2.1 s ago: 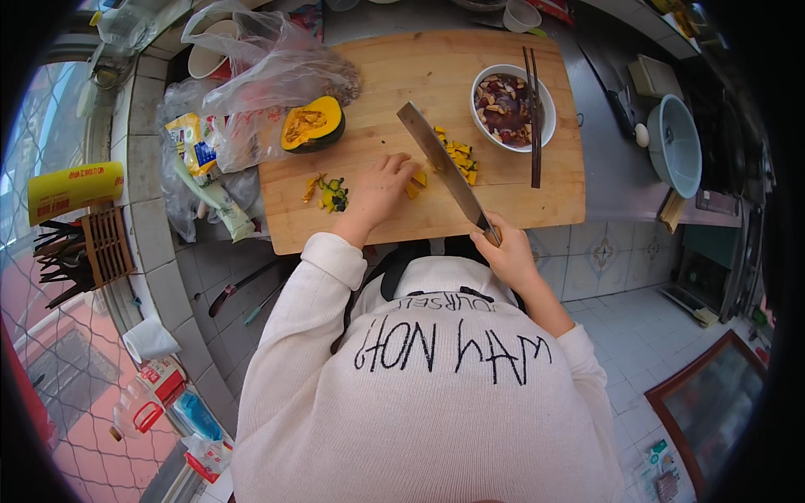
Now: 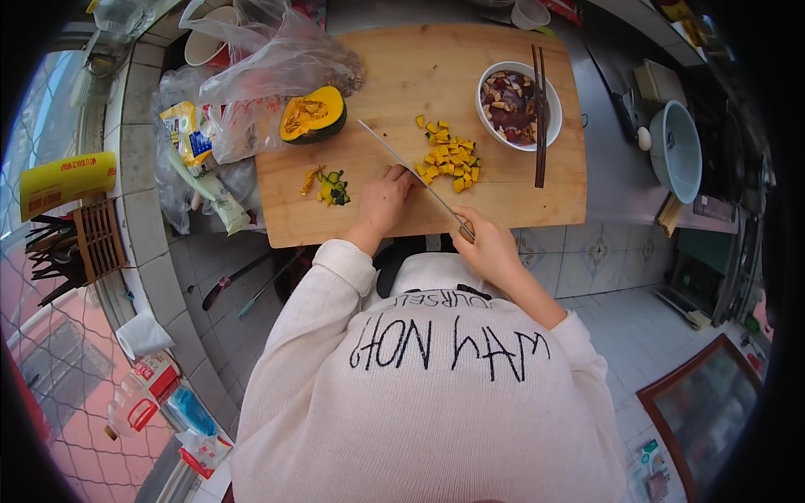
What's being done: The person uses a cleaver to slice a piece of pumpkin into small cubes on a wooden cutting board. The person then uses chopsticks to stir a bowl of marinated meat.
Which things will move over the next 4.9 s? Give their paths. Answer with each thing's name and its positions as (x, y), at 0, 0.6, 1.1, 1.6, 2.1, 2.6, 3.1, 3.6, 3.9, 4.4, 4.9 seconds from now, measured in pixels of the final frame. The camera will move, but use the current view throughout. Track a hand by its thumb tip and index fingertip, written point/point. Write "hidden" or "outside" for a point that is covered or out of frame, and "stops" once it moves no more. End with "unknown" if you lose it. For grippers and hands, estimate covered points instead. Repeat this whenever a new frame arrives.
cleaver with wooden handle: (413, 175) (411, 160) (418, 178) (449, 201) (481, 171) (450, 164) (450, 169) (447, 175) (458, 165) (466, 172) (471, 176)
left hand: (412, 190)/(411, 181) (408, 184)/(409, 178) (435, 211)/(435, 196) (396, 116)/(398, 108) (432, 151)/(437, 132) (395, 124)/(391, 115) (395, 108)/(396, 95) (394, 125)/(400, 113) (413, 96)/(421, 85) (430, 100)/(440, 94) (433, 100)/(444, 93)
right hand: (455, 235)/(456, 213) (447, 227)/(452, 205) (469, 243)/(469, 212) (495, 261)/(499, 230) (494, 240)/(502, 218) (492, 235)/(495, 209) (494, 216)/(493, 194) (489, 222)/(486, 196) (493, 229)/(493, 202) (485, 226)/(489, 206) (492, 230)/(495, 205)

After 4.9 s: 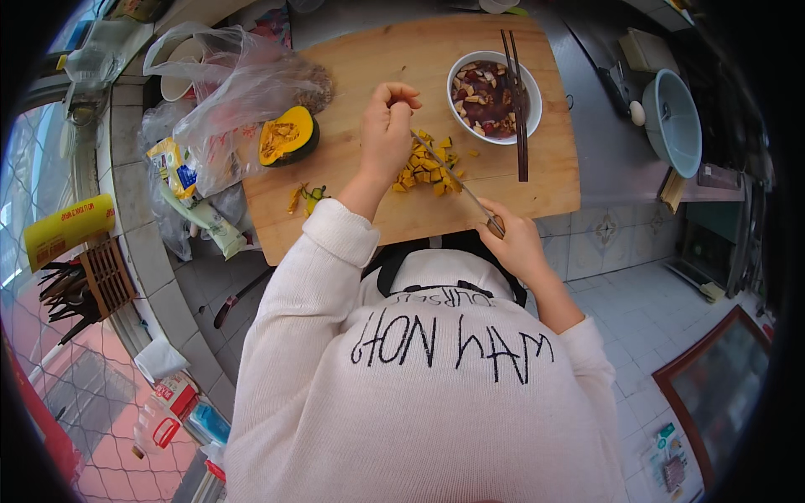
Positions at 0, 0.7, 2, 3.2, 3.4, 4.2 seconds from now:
cleaver with wooden handle: (452, 176) (425, 195) (442, 155) (447, 159) (441, 159) (434, 144)
left hand: (399, 106)/(409, 97) (363, 144)/(370, 136) (429, 186)/(433, 174) (399, 163)/(403, 149) (403, 177)/(407, 165) (420, 161)/(420, 161)

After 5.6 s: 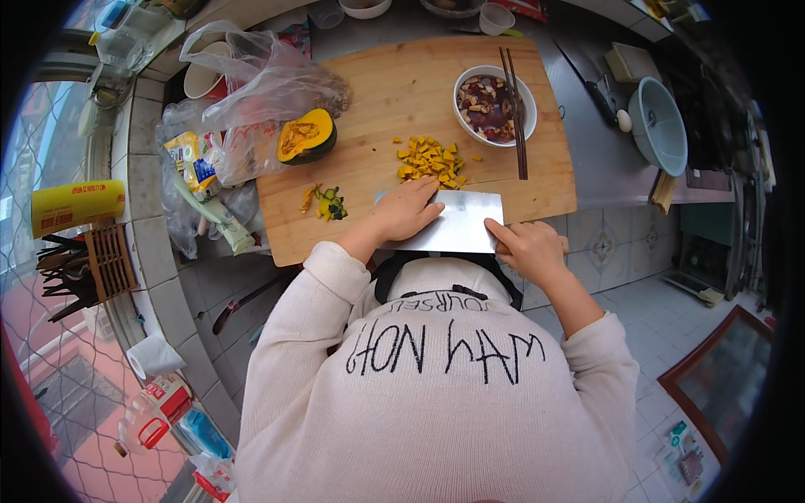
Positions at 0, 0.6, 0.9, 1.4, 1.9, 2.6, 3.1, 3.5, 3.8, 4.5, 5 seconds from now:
cleaver with wooden handle: (450, 221) (476, 176) (445, 179) (454, 214) (477, 215) (568, 132) (550, 102) stops
pair of dark chopsticks: (516, 113) (516, 113) (516, 113) (516, 113) (516, 113) (516, 113) (516, 113) (508, 118) (513, 130) (559, 141) (560, 145)
white bowl of marinated meat: (494, 107) (494, 107) (494, 107) (494, 107) (494, 107) (494, 107) (494, 107) (493, 107) (495, 120) stops
pile of diced yellow pumpkin: (430, 162) (447, 172) (424, 175) (416, 161) stops
left hand: (440, 206)/(437, 185) (429, 156)/(424, 134) (398, 164)/(399, 149) (441, 231)/(446, 204) (402, 173)/(407, 164) (426, 178)/(448, 156) (466, 145)/(453, 134) (474, 139)/(464, 126) (480, 152)/(465, 137) (478, 155)/(468, 145) (470, 139)/(476, 130)
right hand: (502, 247)/(492, 224) (495, 246)/(507, 221) (474, 243)/(481, 220) (515, 250)/(506, 227) (524, 269)/(527, 244) (546, 202)/(558, 178) (526, 180)/(534, 151) (506, 160)/(497, 140) (505, 166)/(500, 155) (549, 136)/(544, 130) (551, 132)/(543, 134)

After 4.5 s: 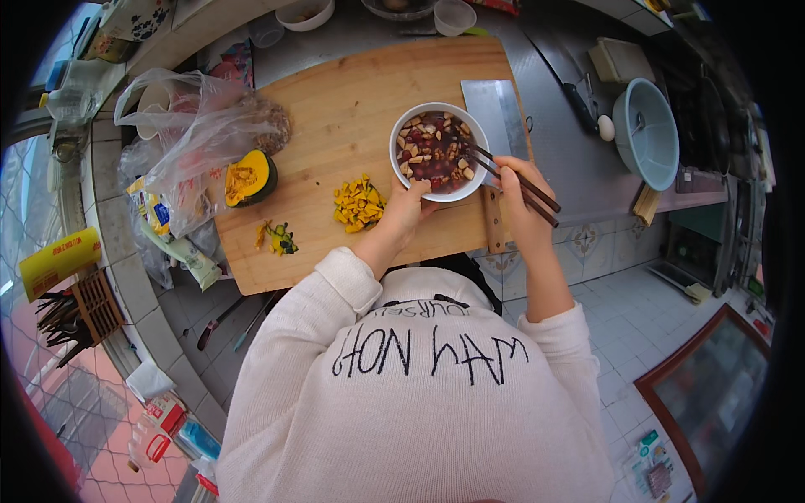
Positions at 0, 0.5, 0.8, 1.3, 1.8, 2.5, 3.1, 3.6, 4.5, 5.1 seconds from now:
pair of dark chopsticks: (509, 184) (511, 187) (508, 188) (520, 174) (518, 181) (500, 184) (517, 166) (517, 174) stops
left hand: (428, 181)/(421, 166) (419, 166)/(425, 155) (422, 164)/(423, 166) (419, 171)/(422, 166) (413, 174)/(431, 160) (412, 192)/(411, 187) stops
right hand: (501, 172)/(495, 165) (504, 167)/(495, 167) (495, 170)/(488, 168) (505, 161)/(500, 158) (509, 164)/(506, 168) (485, 172)/(485, 175) (503, 152)/(493, 155) (515, 159)/(509, 161) (508, 161)/(500, 163) (508, 155)/(492, 156)

